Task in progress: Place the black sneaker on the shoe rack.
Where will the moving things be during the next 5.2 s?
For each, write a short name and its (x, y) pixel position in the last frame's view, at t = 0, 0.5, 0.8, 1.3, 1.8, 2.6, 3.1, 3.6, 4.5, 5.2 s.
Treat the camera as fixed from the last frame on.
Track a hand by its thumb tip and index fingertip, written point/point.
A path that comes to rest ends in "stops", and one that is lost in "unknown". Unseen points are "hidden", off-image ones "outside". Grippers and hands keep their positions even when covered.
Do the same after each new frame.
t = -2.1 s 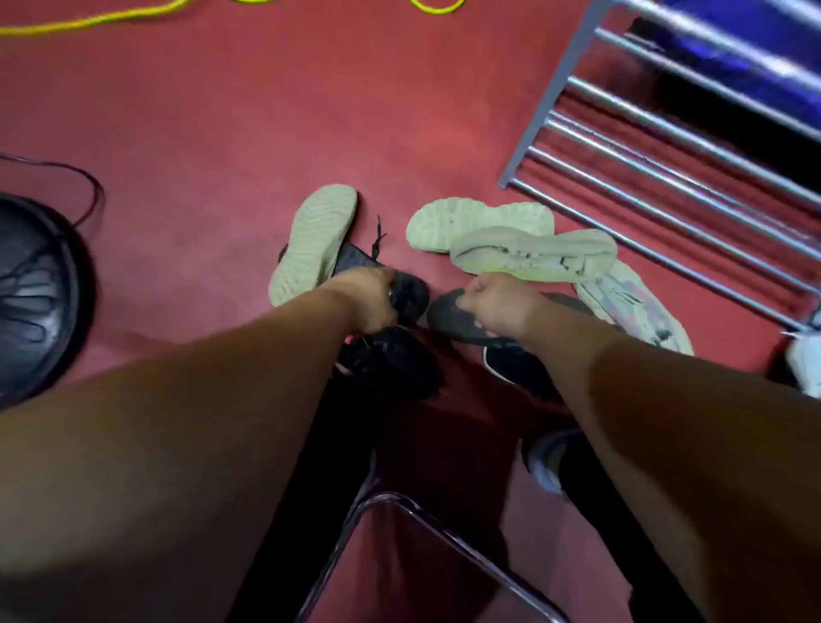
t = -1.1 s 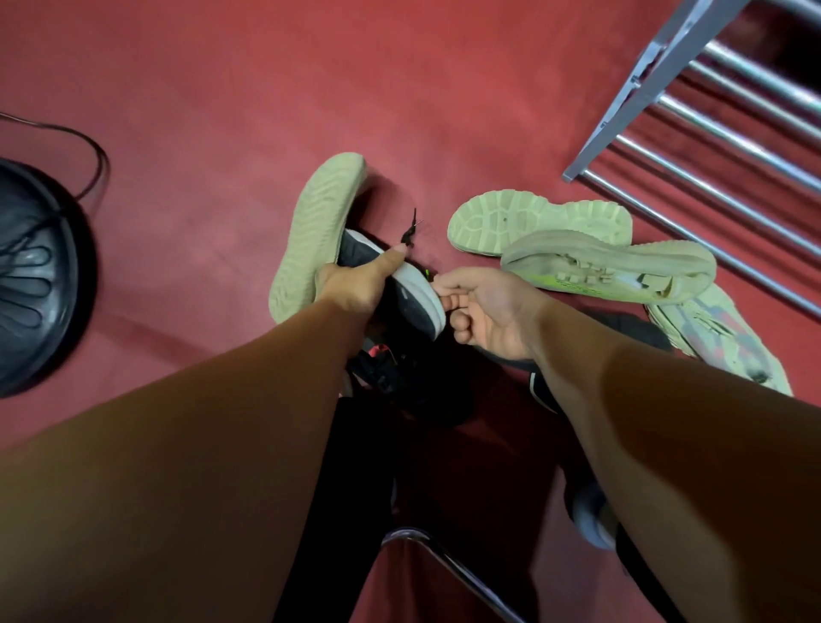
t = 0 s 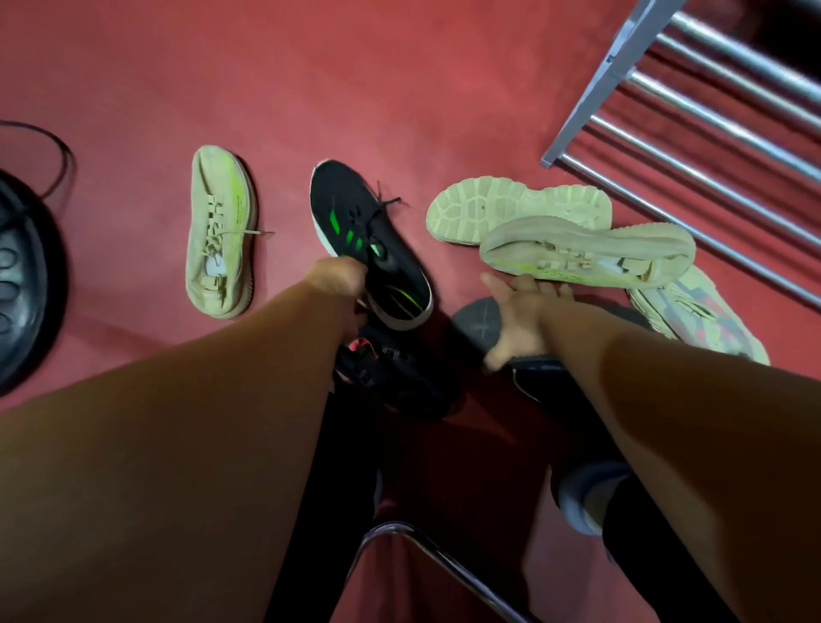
black sneaker with green stripes: (371, 244) (340, 214) (340, 214) (340, 214) (340, 214) (340, 214) (340, 214) (340, 214) (356, 231) (321, 235)
black sneaker with green stripes: (552, 385) (552, 385) (552, 385) (552, 385) (552, 385) (552, 385) (552, 385) (598, 393) (597, 369) (461, 361)
black sneaker with orange chevrons: (532, 328) (525, 305) (481, 254) (400, 237) (377, 247) (351, 240) (478, 253) (466, 242) stops
black sneaker with orange heel tab and logo: (395, 372) (395, 372) (395, 372) (395, 372) (397, 374) (478, 310) (544, 311) stops
left hand: (365, 276)/(372, 273) (417, 252)/(418, 278) (465, 269)/(470, 292) (388, 258)/(404, 268) (385, 289)/(391, 294) (358, 271)/(370, 262) (493, 286)/(506, 288) (438, 275)/(455, 297) (424, 291)/(431, 288) (312, 274)/(318, 259)
right hand: (487, 371)/(489, 273) (500, 273)/(476, 278) (500, 231)/(455, 240) (455, 312)/(448, 324) (414, 379)/(424, 380) (545, 343)/(527, 328) (694, 325)/(673, 320) (686, 395)/(681, 396) (679, 347)/(725, 353) (472, 289)/(469, 293)

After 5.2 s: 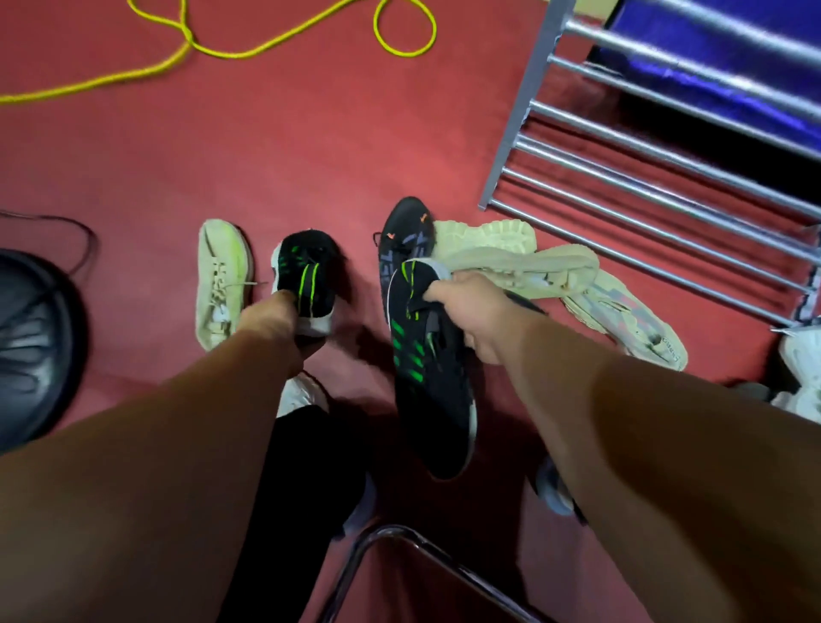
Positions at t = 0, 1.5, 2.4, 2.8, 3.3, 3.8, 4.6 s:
black sneaker with green stripes: (305, 280) hidden hidden outside outside outside hidden
black sneaker with green stripes: (430, 366) hidden hidden outside outside outside outside

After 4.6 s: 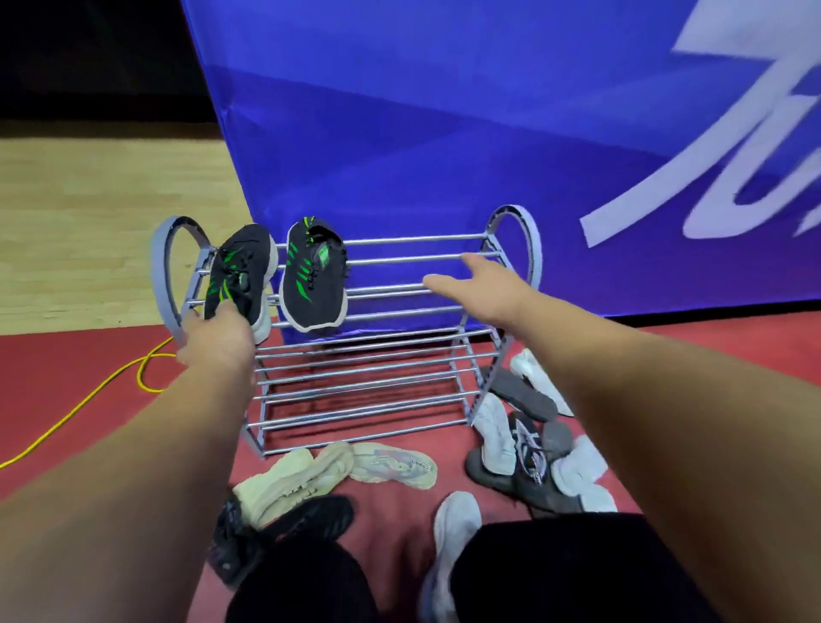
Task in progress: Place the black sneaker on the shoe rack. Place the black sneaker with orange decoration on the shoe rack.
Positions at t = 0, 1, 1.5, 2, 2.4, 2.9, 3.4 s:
left hand: (223, 305)/(195, 307) (611, 393)/(595, 388) (530, 435)/(530, 428) (489, 473)/(480, 471) (492, 477)/(503, 454) (497, 476)/(506, 463) (489, 481)/(494, 458)
right hand: (424, 274)/(465, 254) (739, 414)/(743, 410) (613, 463)/(613, 464) (583, 506)/(574, 498) (578, 504)/(575, 475) (570, 492)/(573, 490) (579, 482)/(575, 482)

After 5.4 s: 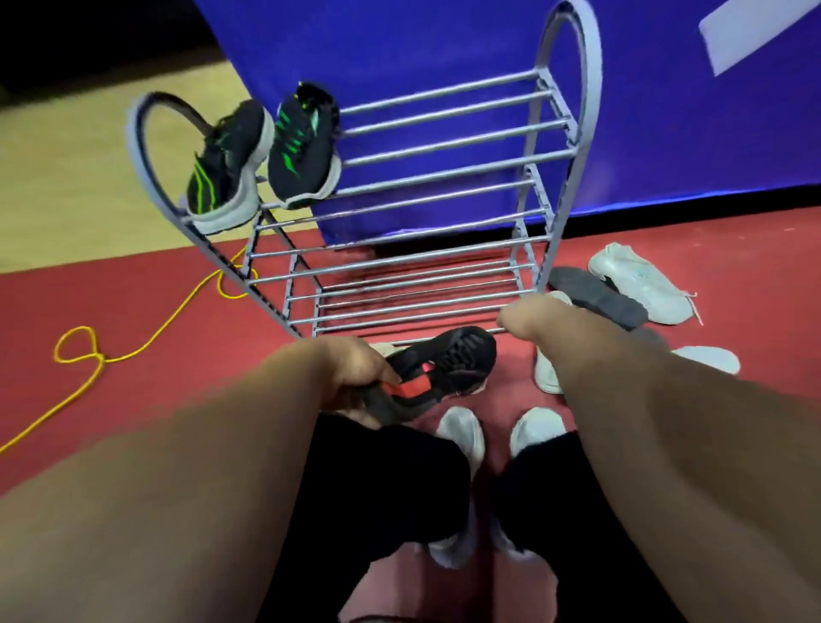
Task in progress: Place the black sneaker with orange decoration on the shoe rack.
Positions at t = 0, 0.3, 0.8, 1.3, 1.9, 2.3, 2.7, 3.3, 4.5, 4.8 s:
black sneaker with orange heel tab and logo: hidden (355, 423) (355, 423) (355, 423) (342, 425) (343, 424) (328, 429) (271, 389) (355, 20) (424, 116)
black sneaker with orange heel tab and logo: (430, 375) (337, 384) (286, 358) (329, 367) (336, 366) (341, 368) (328, 370) (383, 300) outside (539, 29)
left hand: (392, 394)/(393, 407) (275, 385)/(280, 392) (212, 413)/(213, 427) (313, 455)/(327, 447) (296, 444)/(295, 442) (297, 428)/(298, 437) (294, 422)/(294, 431) (200, 370)/(202, 384) (315, 9)/(319, 20) (409, 116)/(428, 152)
right hand: (503, 308)/(503, 314) (396, 306)/(408, 311) (330, 335)/(334, 345) (375, 352)/(372, 362) (375, 358)/(368, 365) (372, 369)/(371, 375) (350, 372)/(351, 376) (414, 271)/(420, 286) outside (567, 48)/(556, 58)

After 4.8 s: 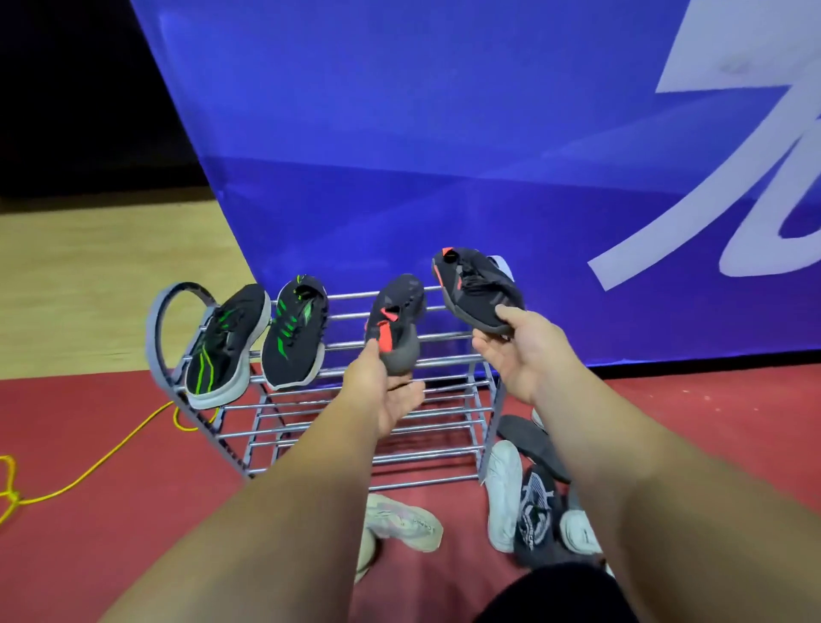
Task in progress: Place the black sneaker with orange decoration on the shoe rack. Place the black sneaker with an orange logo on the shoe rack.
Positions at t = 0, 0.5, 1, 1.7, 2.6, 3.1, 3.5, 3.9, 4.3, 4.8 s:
black sneaker with orange heel tab and logo: (477, 290) (463, 317) (464, 305) (450, 313) stops
white sneaker with black label: (580, 530) (580, 530) (580, 530) (580, 530) (580, 530) (580, 530) (580, 530) (615, 522) (632, 549) (632, 549)
left hand: (386, 338)/(398, 357) (421, 380)/(381, 324) (421, 364)/(409, 337) (396, 360)/(392, 359) (594, 481)/(579, 445) (597, 494)/(582, 468) (574, 494)/(568, 483) (550, 482)/(543, 484) (558, 475)/(559, 484) (575, 502)/(571, 504)
right hand: (494, 313)/(489, 314) (469, 355)/(478, 360) (484, 346)/(482, 333) (505, 373)/(497, 367) (798, 511)/(798, 513) (736, 532)/(732, 534) (678, 534)/(676, 530) (605, 517)/(609, 525) (585, 513)/(592, 528) (593, 522)/(588, 523)

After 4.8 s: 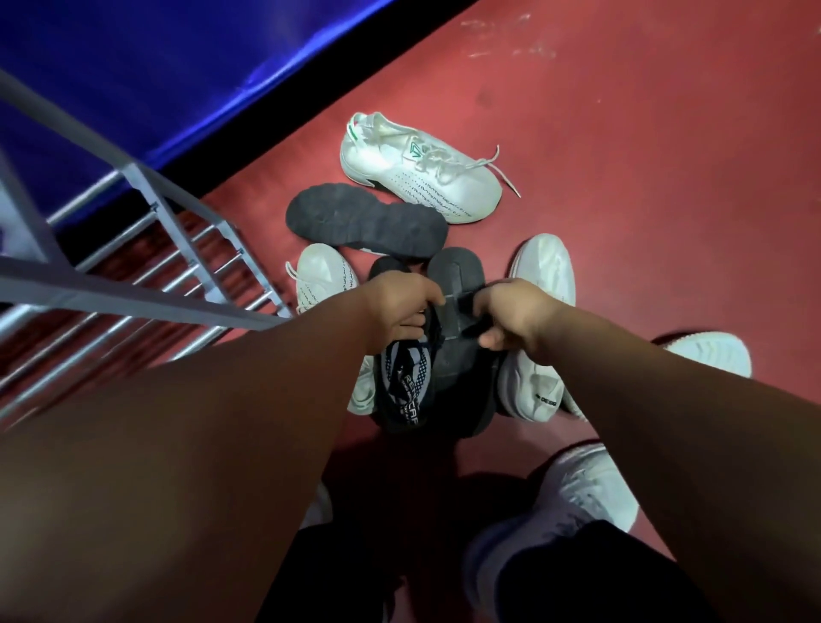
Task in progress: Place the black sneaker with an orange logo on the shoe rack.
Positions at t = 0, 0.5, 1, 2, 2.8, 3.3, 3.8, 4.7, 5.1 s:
black sneaker with orange chevrons: (459, 340) (444, 340) (480, 305) (487, 303) (455, 244) hidden hidden outside outside
black and white patterned sneaker with grey sole: (366, 221) (366, 221) (366, 221) (389, 202) (401, 488) (401, 488) (401, 488) hidden hidden
left hand: (442, 303)/(439, 301) (439, 285)/(444, 290) (413, 227)/(405, 247) (435, 211)/(402, 223) (423, 303)/(427, 327) unknown
right hand: (479, 312)/(473, 310) (463, 292)/(453, 290) (474, 284)/(473, 285) (498, 293)/(497, 290) (477, 242)/(443, 239) unknown

